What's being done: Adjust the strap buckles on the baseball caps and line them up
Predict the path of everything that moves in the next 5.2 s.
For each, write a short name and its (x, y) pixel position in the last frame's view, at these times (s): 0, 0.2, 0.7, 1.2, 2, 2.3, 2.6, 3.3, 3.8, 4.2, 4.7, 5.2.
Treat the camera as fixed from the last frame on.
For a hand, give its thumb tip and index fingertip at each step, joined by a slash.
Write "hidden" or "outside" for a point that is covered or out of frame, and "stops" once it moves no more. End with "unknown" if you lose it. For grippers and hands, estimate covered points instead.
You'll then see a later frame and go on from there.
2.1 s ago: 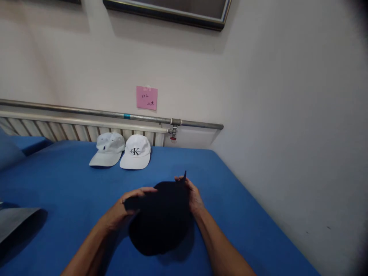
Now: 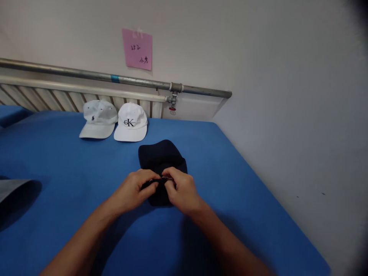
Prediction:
dark navy baseball cap: (163, 169) (163, 169) (162, 164) (161, 172) (163, 173) (162, 173) (162, 173) (162, 174) (162, 173) (162, 173) (161, 177) (160, 188)
left hand: (158, 182)/(163, 184) (155, 186)/(161, 178) (155, 190)/(162, 170) (156, 185)/(160, 184) (155, 184)/(155, 184) (154, 179)/(154, 179) (153, 181)/(153, 181) (153, 182)/(152, 182) (154, 184)/(154, 181) (154, 184)/(155, 184) (151, 175)/(151, 174) (144, 169)/(147, 167)
right hand: (169, 181)/(161, 178) (170, 176)/(164, 174) (161, 183)/(154, 183) (172, 175)/(161, 172) (168, 180)/(165, 183) (161, 185)/(159, 186) (159, 186)/(161, 187) (160, 185)/(162, 185) (158, 188)/(158, 189) (159, 189)/(159, 189) (163, 185)/(164, 184) (181, 167)/(179, 161)

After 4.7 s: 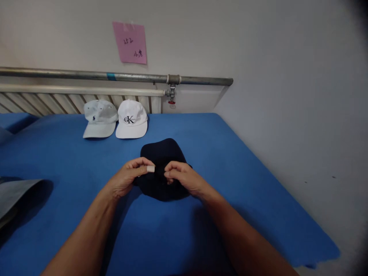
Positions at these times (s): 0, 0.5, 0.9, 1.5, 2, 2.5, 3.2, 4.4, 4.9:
dark navy baseball cap: (163, 169) (163, 181) (163, 181) (128, 160) outside (1, 176) stops
white CK baseball cap: (132, 120) (132, 120) (132, 120) (132, 120) (132, 120) (132, 120) (166, 179) (163, 163) (164, 163)
left hand: (153, 167)/(153, 167) (146, 162)/(148, 160) (138, 165)/(147, 153) (85, 174)/(87, 167) outside (118, 137)/(122, 137) (135, 153)/(131, 145) (153, 177)/(158, 172) (158, 182)/(166, 175)
right hand: (165, 176)/(166, 176) (182, 159)/(180, 153) (183, 163)/(176, 154) (185, 151)/(184, 150) (178, 159)/(179, 156) (174, 161)/(172, 161) unknown

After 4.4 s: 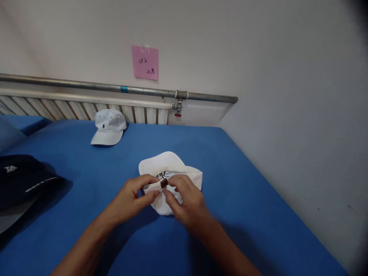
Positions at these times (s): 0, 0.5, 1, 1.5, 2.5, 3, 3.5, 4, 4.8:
white CK baseball cap: (170, 178) (169, 178) (166, 184) (164, 189) (8, 138) (26, 153) stops
white baseball cap with small dark emblem: (109, 127) (109, 127) (109, 127) (109, 127) (109, 127) (109, 127) (115, 127) (159, 168) (152, 174)
left hand: (158, 193)/(164, 187) (163, 198)/(171, 191) (163, 192)/(166, 195) (157, 194)/(160, 197) (33, 159)/(37, 160) (95, 149)/(98, 148) (109, 139)/(107, 137) (130, 168)/(125, 154) (136, 171)/(139, 169)
right hand: (169, 193)/(164, 190) (170, 190)/(166, 185) (178, 184)/(171, 182) (182, 178)/(183, 180) unknown

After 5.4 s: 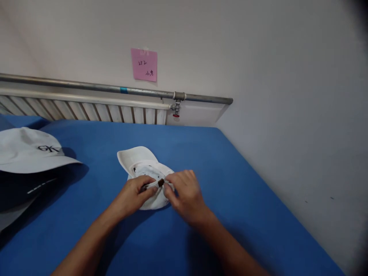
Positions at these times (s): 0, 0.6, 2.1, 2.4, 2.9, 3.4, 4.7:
white baseball cap with small dark emblem: (146, 175) (146, 173) (146, 178) (146, 176) (144, 180) (145, 185) (99, 111)
left hand: (157, 187)/(158, 188) (158, 190)/(161, 190) (148, 195)/(157, 188) (149, 195)/(159, 181) (157, 196)/(159, 194) (150, 196)/(151, 193) (69, 143)/(69, 144)
right hand: (167, 181)/(165, 180) (165, 188)/(159, 185) (165, 186)/(162, 186) (161, 193)/(153, 187) (168, 182)/(161, 176) (170, 183)/(166, 183) (199, 160)/(200, 159)

